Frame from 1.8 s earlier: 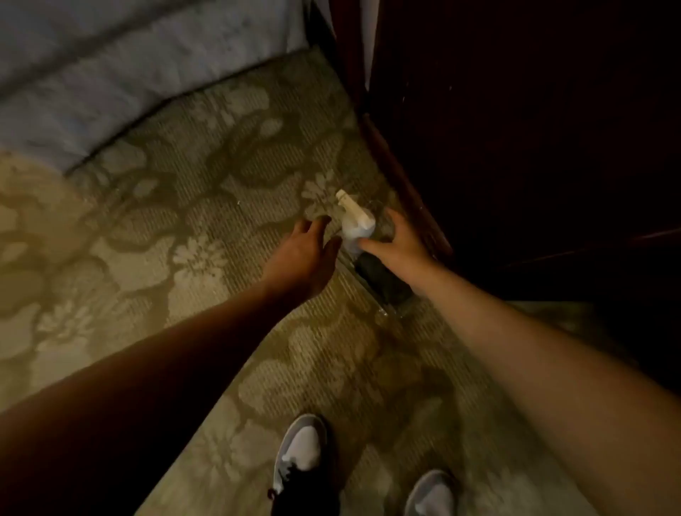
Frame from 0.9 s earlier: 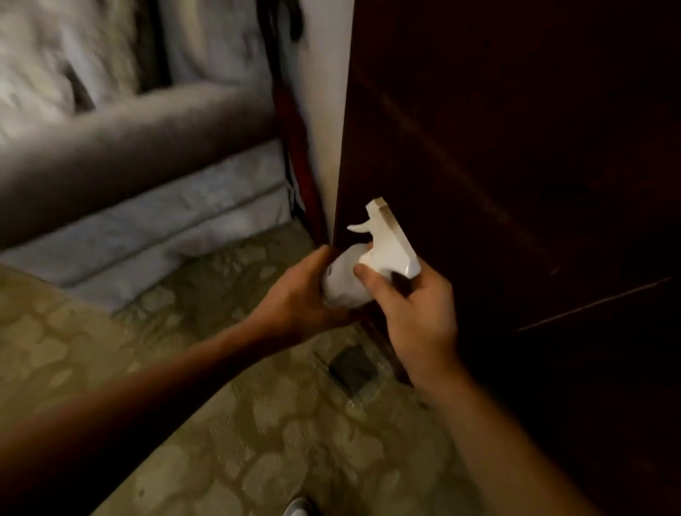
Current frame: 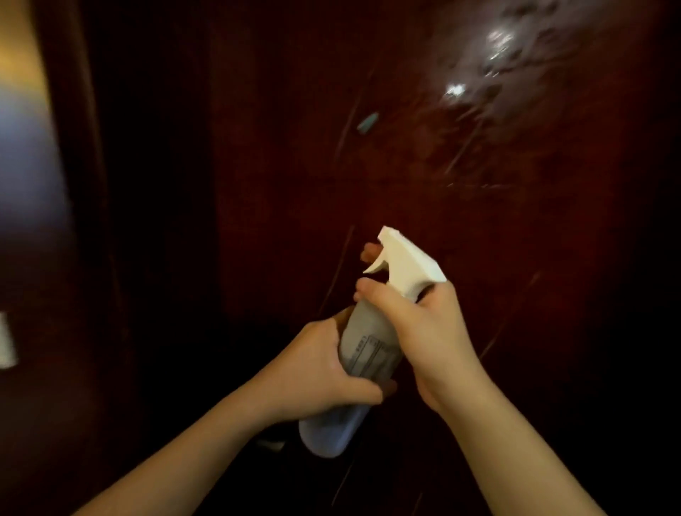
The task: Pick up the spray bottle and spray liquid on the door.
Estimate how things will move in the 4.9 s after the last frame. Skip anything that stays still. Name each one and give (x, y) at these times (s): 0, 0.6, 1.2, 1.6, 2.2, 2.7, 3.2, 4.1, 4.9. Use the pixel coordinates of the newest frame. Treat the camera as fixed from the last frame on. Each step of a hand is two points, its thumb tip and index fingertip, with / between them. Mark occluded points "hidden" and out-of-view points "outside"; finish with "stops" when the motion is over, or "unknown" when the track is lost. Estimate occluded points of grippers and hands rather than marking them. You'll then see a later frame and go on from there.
translucent spray bottle with white trigger: (369, 340) (450, 188) (406, 115) (399, 93) (479, 124) (514, 134) (605, 125) (620, 184) (589, 297)
left hand: (385, 385)/(384, 329) (372, 147)/(362, 112) (308, 74)/(295, 42) (301, 77)/(290, 47) (341, 97)/(333, 61) (338, 92)/(333, 59) (463, 98)/(459, 63) (464, 106)/(461, 74) (458, 222)/(454, 196)
right hand: (360, 285)/(364, 261) (441, 97)/(439, 94) (375, 22)/(379, 27) (355, 8)/(362, 7) (437, 43)/(441, 36) (478, 50)/(484, 49) (577, 26)/(582, 29) (587, 100)/(587, 122) (546, 235)/(551, 237)

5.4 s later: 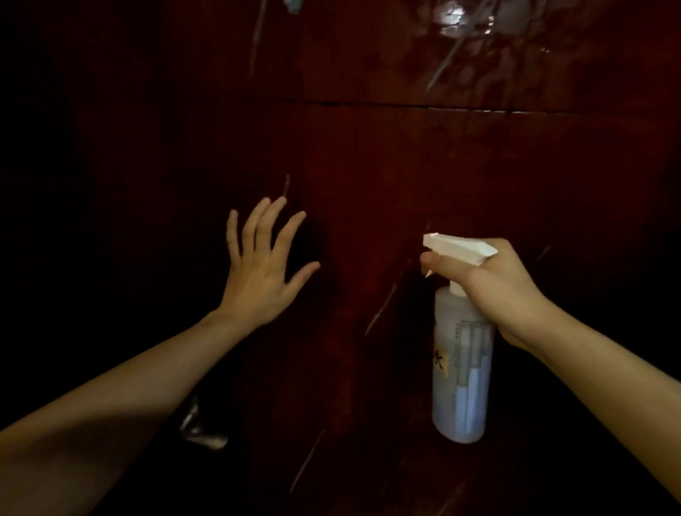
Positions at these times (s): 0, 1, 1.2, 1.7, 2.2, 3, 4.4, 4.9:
translucent spray bottle with white trigger: (463, 340) (319, 442) (295, 471) (307, 491) outside outside outside outside
left hand: (316, 260)/(295, 210) (244, 356)/(218, 291) (249, 402)/(226, 340) (255, 406)/(235, 353) (357, 453)/(363, 411) (376, 477)/(396, 446) outside outside/(257, 508)
right hand: (424, 255)/(423, 258) (297, 369)/(302, 361) (284, 410)/(282, 403) (300, 432)/(304, 426) (409, 478)/(413, 475) (461, 500)/(467, 490) outside outside

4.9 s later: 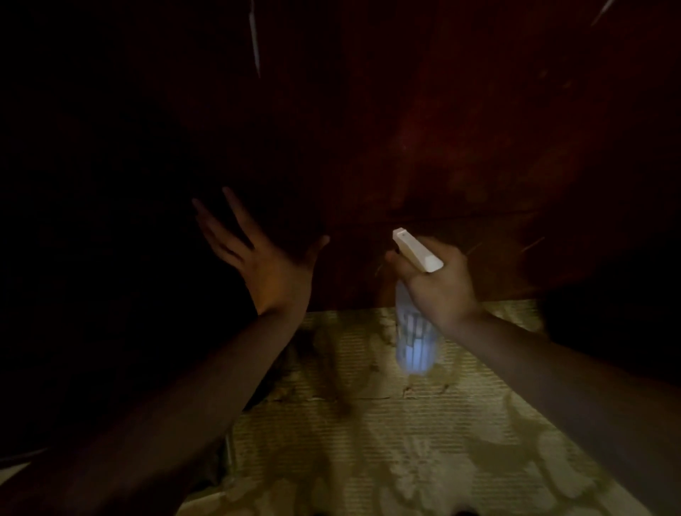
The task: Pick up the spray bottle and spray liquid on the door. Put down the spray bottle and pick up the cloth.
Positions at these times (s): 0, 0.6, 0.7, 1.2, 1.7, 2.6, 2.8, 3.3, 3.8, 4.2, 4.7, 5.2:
translucent spray bottle with white trigger: (415, 306) (452, 313) (475, 319) (368, 385) outside (112, 502) (108, 503) (110, 499) (110, 500) (110, 500) (110, 500) hidden
dark gray cloth with zigzag edges: (204, 468) (204, 468) (204, 468) (204, 468) (204, 468) (204, 468) (204, 468) (204, 468) (200, 458) (198, 460) outside hidden
left hand: (338, 233)/(231, 191) (340, 231)/(234, 206) (345, 232)/(241, 205) (419, 434)/(370, 353) outside (141, 495)/(106, 491) (140, 493)/(100, 489) (144, 494)/(106, 494) (184, 479)/(166, 486) (179, 478)/(176, 474) outside unknown
right hand: (387, 252)/(391, 250) (439, 263)/(443, 260) (456, 271)/(459, 268) (334, 352)/(334, 343) outside outside/(99, 494) (115, 515)/(93, 493) (117, 513)/(95, 485) (203, 453)/(201, 440) (194, 458)/(198, 450) (182, 515)/(178, 511) unknown

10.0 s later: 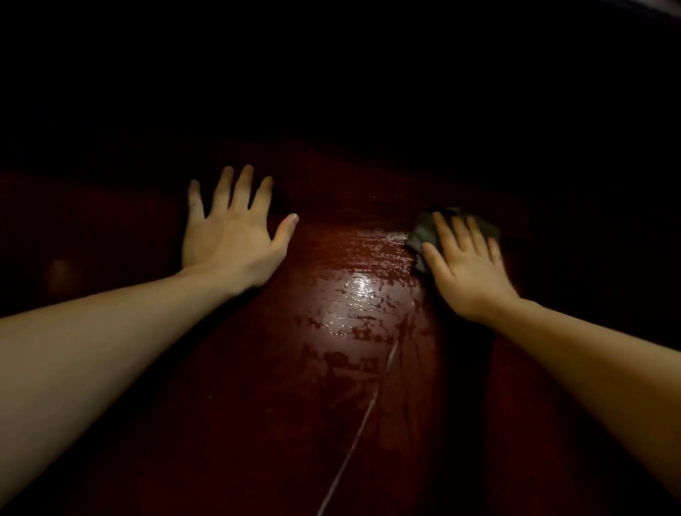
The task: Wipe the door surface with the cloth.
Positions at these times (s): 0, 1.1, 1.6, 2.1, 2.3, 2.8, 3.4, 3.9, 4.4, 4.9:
dark gray cloth with zigzag edges: (453, 243) (473, 227) (496, 268) (547, 289) (526, 294) (413, 314) (217, 347) (104, 364) outside (33, 443)
left hand: (290, 210)/(266, 173) (281, 209)/(261, 173) (331, 236)/(310, 199) (428, 251)/(414, 219) (431, 246)/(418, 222) (290, 250)/(277, 222) (136, 285)/(148, 258) outside outside outside
right hand: (428, 246)/(440, 213) (444, 228)/(456, 197) (467, 269)/(480, 235) (527, 290)/(535, 256) (498, 295)/(511, 258) (393, 333)/(390, 276) (157, 383)/(189, 311) (39, 411)/(78, 332) outside outside/(20, 398)

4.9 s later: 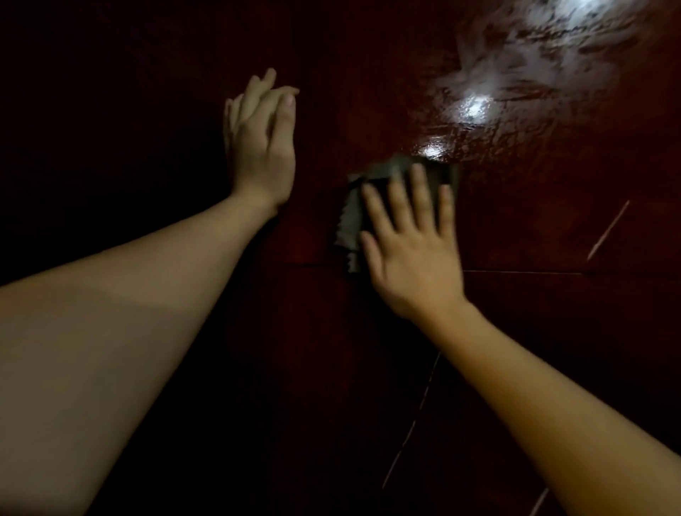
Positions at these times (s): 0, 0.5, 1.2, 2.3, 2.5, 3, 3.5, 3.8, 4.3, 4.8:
dark gray cloth with zigzag edges: (396, 211) (399, 198) (540, 96) (600, 163) (618, 101) outside outside outside outside hidden
left hand: (282, 93)/(300, 96) (314, 101)/(302, 93) (433, 123)/(424, 96) (517, 119)/(497, 89) (545, 105)/(529, 71) (597, 127)/(582, 74) (678, 155)/outside outside/(673, 102) outside unknown
right hand: (366, 234)/(373, 186) (376, 224)/(375, 176) (511, 113)/(523, 60) (572, 188)/(575, 137) (592, 125)/(593, 71) outside outside outside outside unknown

